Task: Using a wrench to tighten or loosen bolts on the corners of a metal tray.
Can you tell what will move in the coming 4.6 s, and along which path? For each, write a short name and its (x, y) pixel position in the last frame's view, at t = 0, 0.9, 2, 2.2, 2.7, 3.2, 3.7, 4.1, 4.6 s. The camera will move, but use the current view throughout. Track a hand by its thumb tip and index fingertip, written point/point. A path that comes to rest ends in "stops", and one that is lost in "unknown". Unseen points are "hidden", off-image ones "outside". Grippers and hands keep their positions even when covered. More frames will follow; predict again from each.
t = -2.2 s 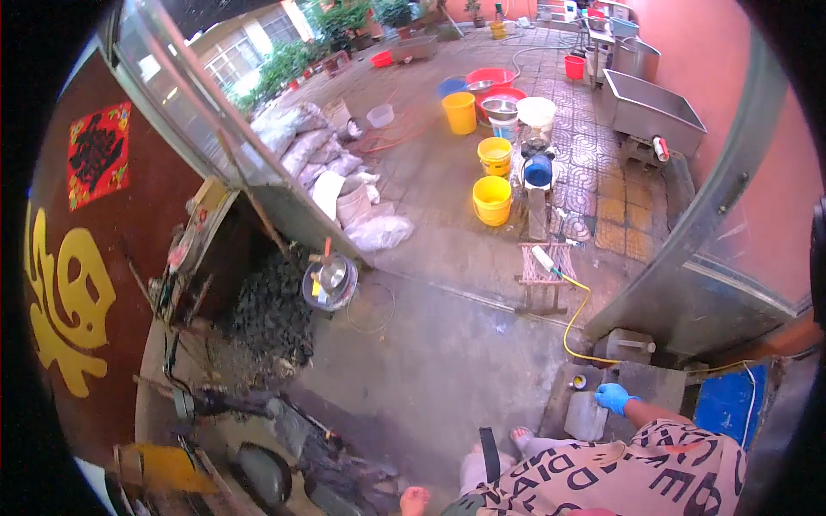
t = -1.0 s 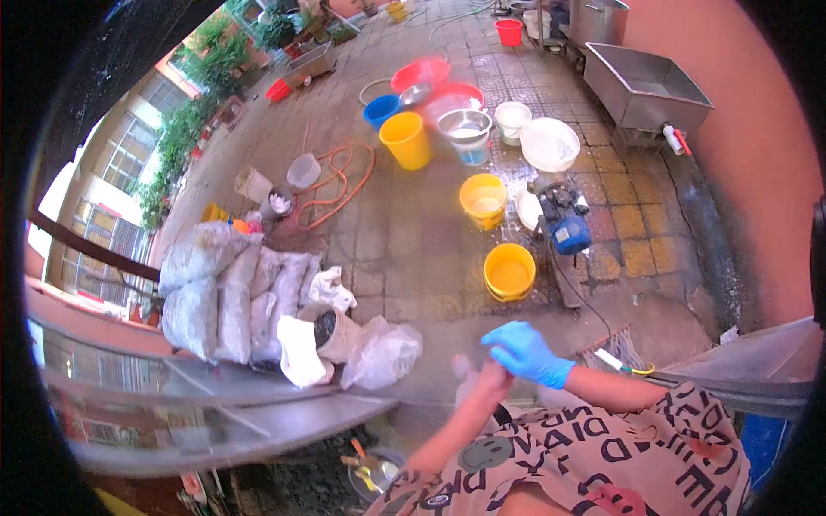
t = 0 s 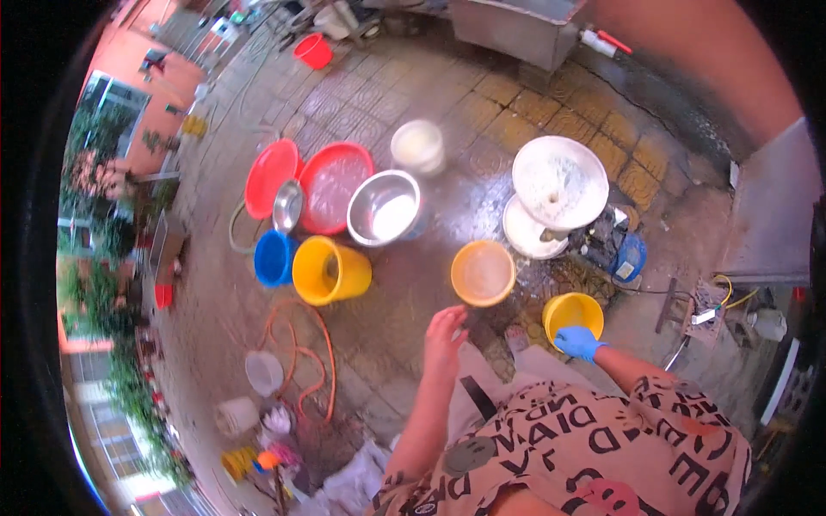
yellow bucket with green print: (483, 273) (482, 287) (518, 163) (539, 177) (549, 205) (530, 220) stops
translucent white plastic basin: (530, 230) (530, 230) (540, 233) (535, 245) (513, 269) (505, 273) (495, 289) (508, 300) (568, 271)
left hand: (456, 317)/(462, 312) (456, 283)/(453, 275) (521, 184)/(512, 174) (534, 192)/(528, 180) (532, 215)/(529, 213) (492, 252)/(494, 250) (469, 276)/(468, 277) (466, 299)/(461, 300) (528, 273)/(517, 275)
right hand: (557, 340)/(560, 340) (532, 289)/(535, 295) (535, 262)/(533, 262) (527, 271)/(526, 271) (499, 313)/(499, 315) (497, 328)/(499, 327) (498, 354)/(504, 352) (529, 385)/(547, 372) (630, 378)/(649, 351)

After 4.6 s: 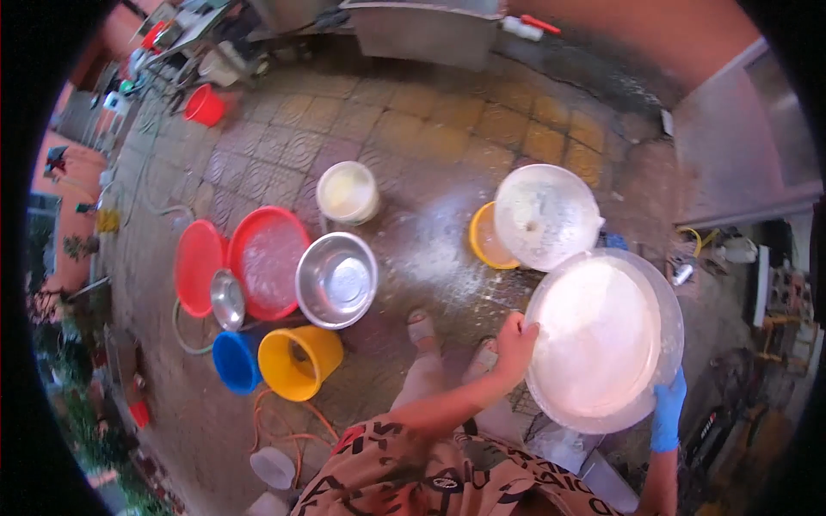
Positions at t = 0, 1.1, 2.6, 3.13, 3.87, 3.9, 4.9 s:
translucent white plastic basin: (603, 341) (639, 275) (635, 253) (621, 377) (565, 331) (563, 330) (579, 319)
left hand: (536, 327)/(526, 333) (558, 288)/(564, 289) (561, 294)/(561, 296) (581, 361)/(586, 344) (411, 372)/(408, 371) (412, 374)/(409, 373) (494, 375)/(501, 377)
right hand: (658, 389)/(667, 357) (707, 251)/(705, 217) (700, 211)/(686, 168) (629, 431)/(626, 423) (557, 369)/(550, 366) (554, 367)/(546, 364) (575, 397)/(556, 381)

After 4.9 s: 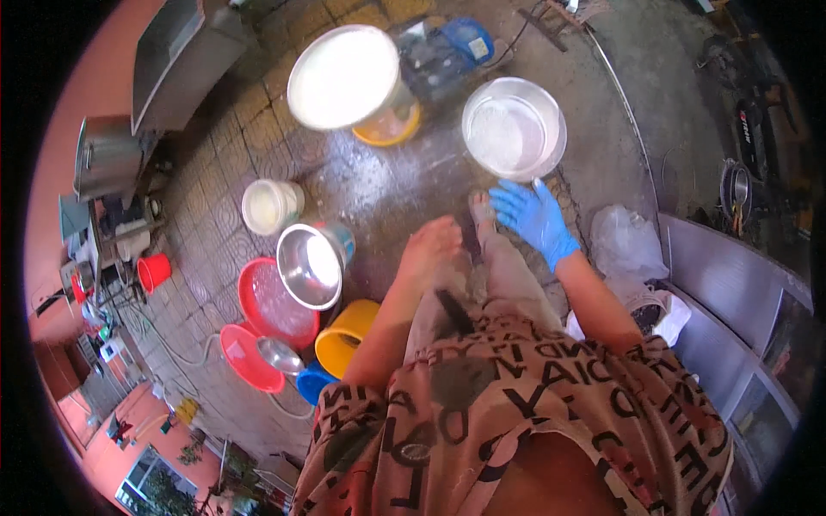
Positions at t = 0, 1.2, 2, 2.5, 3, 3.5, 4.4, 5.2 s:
left hand: (434, 228)/(450, 223) (381, 412)/(383, 403) (295, 364)/(298, 352) (319, 334)/(323, 327) (305, 316)/(306, 306) (313, 324)/(316, 317) (257, 385)/(257, 368) outside
right hand: (538, 182)/(505, 184) (315, 426)/(319, 423) (280, 331)/(283, 334) (322, 283)/(323, 279) (308, 321)/(311, 317) (311, 289)/(314, 294) (276, 328)/(278, 319) (383, 346)/(388, 336)

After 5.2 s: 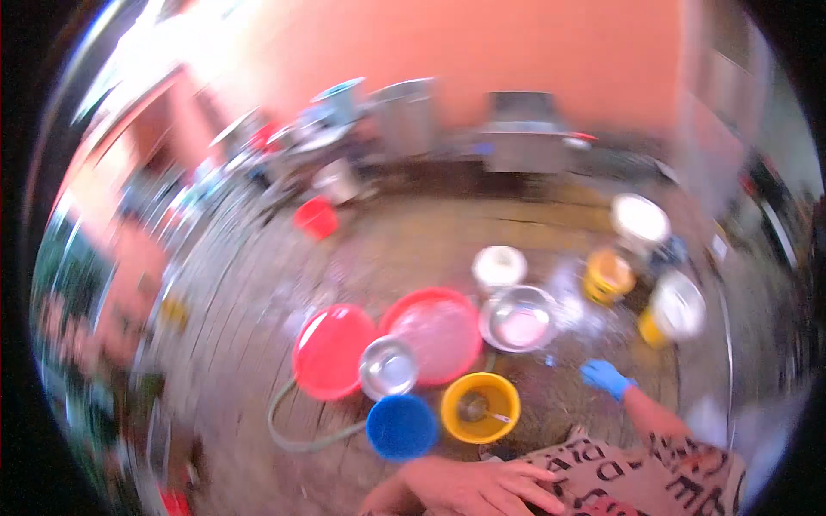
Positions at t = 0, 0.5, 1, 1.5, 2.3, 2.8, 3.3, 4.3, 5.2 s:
left hand: outside (718, 443)/(710, 453) (750, 387)/(756, 397) (773, 320)/(771, 326) (786, 240)/(792, 237) unknown
right hand: (579, 376)/(582, 374) (675, 438)/(672, 442) (665, 471)/(660, 475) (695, 452)/(689, 457) (743, 397)/(739, 400) (760, 362)/(757, 365) (771, 349)/(769, 351) (786, 287)/(784, 291) (783, 278)/(781, 282)

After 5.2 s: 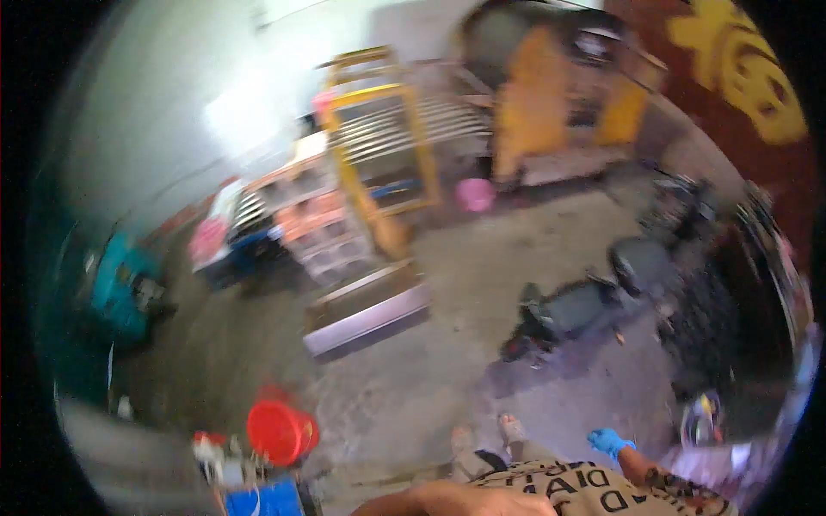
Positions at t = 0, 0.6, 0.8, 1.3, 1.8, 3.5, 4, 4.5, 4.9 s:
small clear plastic cup: hidden hidden hidden hidden hidden hidden hidden (703, 322) (654, 346)
left hand: outside (651, 507)/(642, 514) (717, 470)/(698, 485) (766, 387)/(757, 396) (783, 297)/(776, 309) (780, 262)/(781, 268) (786, 271)/(789, 280) (778, 320)/(772, 333) (755, 407)/(748, 410)
right hand: (587, 438)/(587, 438) (600, 479)/(597, 481) (620, 481)/(616, 484) (632, 480)/(627, 484) (692, 420)/(687, 422) (769, 266)/(769, 265) (773, 286)/(773, 279) (711, 328)/(698, 322) (663, 357)/(651, 348)

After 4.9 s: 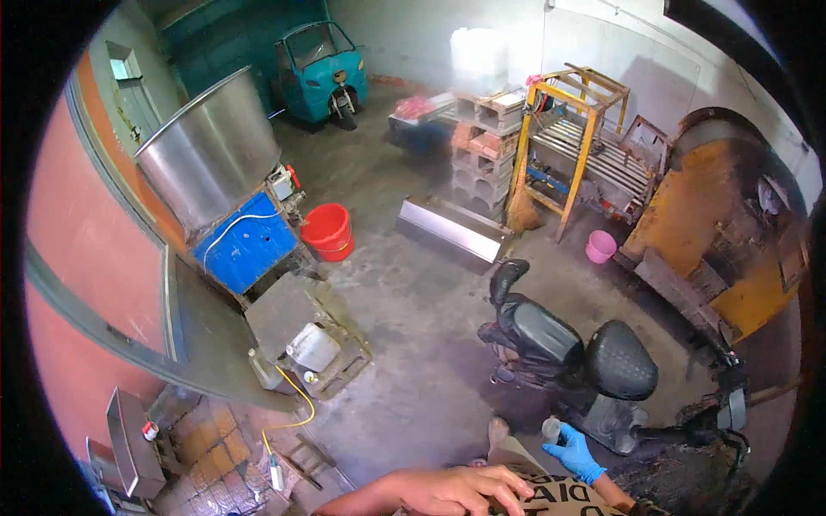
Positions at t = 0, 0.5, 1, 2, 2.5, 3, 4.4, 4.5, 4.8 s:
small clear plastic cup: (551, 430) (463, 315) (436, 246) (456, 249) (459, 289) (454, 315) hidden hidden hidden
left hand: outside (371, 294)/(378, 284) (355, 277)/(364, 274) (340, 196)/(340, 201) (416, 176)/(415, 177) (435, 179)/(435, 180) (418, 195)/(418, 195) stops
right hand: (544, 449)/(547, 430) (459, 326)/(464, 317) (426, 252)/(432, 248) (446, 247)/(452, 248) (454, 286)/(463, 288) (448, 312)/(457, 314) (435, 218)/(435, 216) stops

